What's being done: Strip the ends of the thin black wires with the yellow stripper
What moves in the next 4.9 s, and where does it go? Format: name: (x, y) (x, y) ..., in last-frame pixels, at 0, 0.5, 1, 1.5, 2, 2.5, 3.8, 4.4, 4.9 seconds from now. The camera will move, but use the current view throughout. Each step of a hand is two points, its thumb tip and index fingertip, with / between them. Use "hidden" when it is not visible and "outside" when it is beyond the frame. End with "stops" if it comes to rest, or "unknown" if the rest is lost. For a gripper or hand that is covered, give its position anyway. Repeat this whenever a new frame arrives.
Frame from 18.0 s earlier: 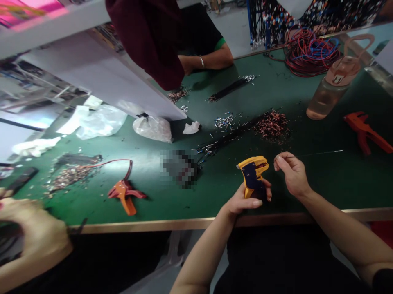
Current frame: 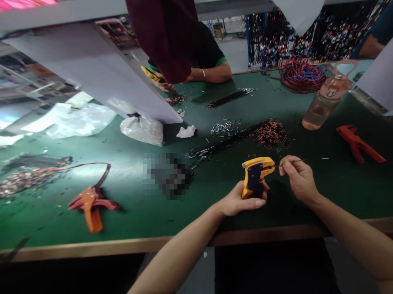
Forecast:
yellow and navy wire stripper: (256, 176) (257, 180) (246, 171) (242, 167) (251, 171) (249, 173) (255, 178) (255, 180) (242, 169)
thin black wire: (301, 162) (299, 162) (301, 163) (294, 170) (305, 185) (297, 196) (296, 160) (299, 160) (294, 166)
left hand: (264, 205)/(267, 191) (270, 205)/(262, 205) (261, 197)/(262, 185) (256, 193)/(261, 169) (264, 198)/(265, 180) (268, 191)/(259, 193) (264, 207)/(266, 194) (269, 196)/(255, 203) (258, 193)/(263, 173)
right hand: (282, 161)/(280, 167) (282, 164)/(280, 171) (281, 161)/(282, 170) (271, 170)/(269, 172) (274, 175)/(272, 181) (269, 180)/(268, 188) (278, 163)/(277, 167) (279, 163)/(277, 170) (273, 168)/(272, 174)

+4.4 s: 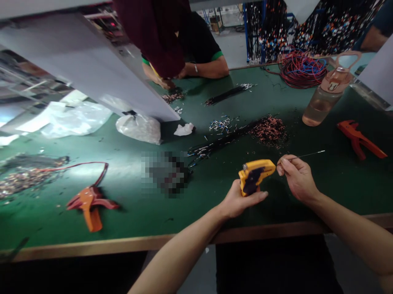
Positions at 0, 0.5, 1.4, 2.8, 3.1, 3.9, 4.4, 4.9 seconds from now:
yellow and navy wire stripper: (254, 177) (240, 166) (248, 168) (241, 165) (248, 170) (252, 176) (244, 168) (239, 165)
thin black wire: (299, 157) (293, 163) (293, 186) (303, 181) (302, 159) (293, 159) (291, 159) (287, 168)
left hand: (269, 193)/(255, 200) (257, 191)/(262, 170) (262, 192)/(265, 175) (261, 182)/(252, 189) (260, 197)/(263, 185) (267, 199)/(260, 197) (260, 190)/(258, 187) (255, 188)/(260, 166)
right hand: (278, 160)/(277, 167) (272, 165)/(272, 171) (269, 177)/(267, 184) (273, 176)/(271, 180) (284, 159)/(282, 164) (277, 160)/(276, 165) (278, 158)/(280, 165) (270, 169)/(267, 171)

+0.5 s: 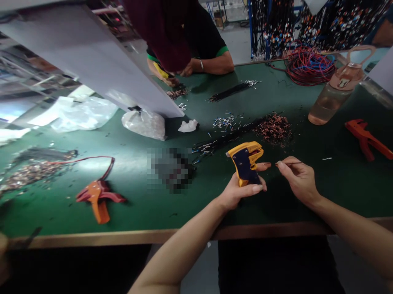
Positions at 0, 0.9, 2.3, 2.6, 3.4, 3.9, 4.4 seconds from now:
yellow and navy wire stripper: (245, 164) (253, 166) (246, 163) (252, 169) (256, 174) (248, 166) (244, 163)
thin black wire: (299, 163) (299, 186) (310, 181) (309, 158) (299, 158) (297, 158) (292, 167)
left hand: (262, 189)/(267, 169) (267, 191)/(269, 174) (265, 181)/(256, 187) (264, 195)/(267, 183) (272, 199)/(264, 195) (265, 189)/(262, 186) (260, 186)/(264, 165)
right hand: (277, 164)/(276, 170) (274, 176)/(272, 183) (278, 175)/(276, 179) (290, 158)/(287, 163) (282, 159)/(281, 164) (283, 157)/(285, 164) (275, 168)/(272, 169)

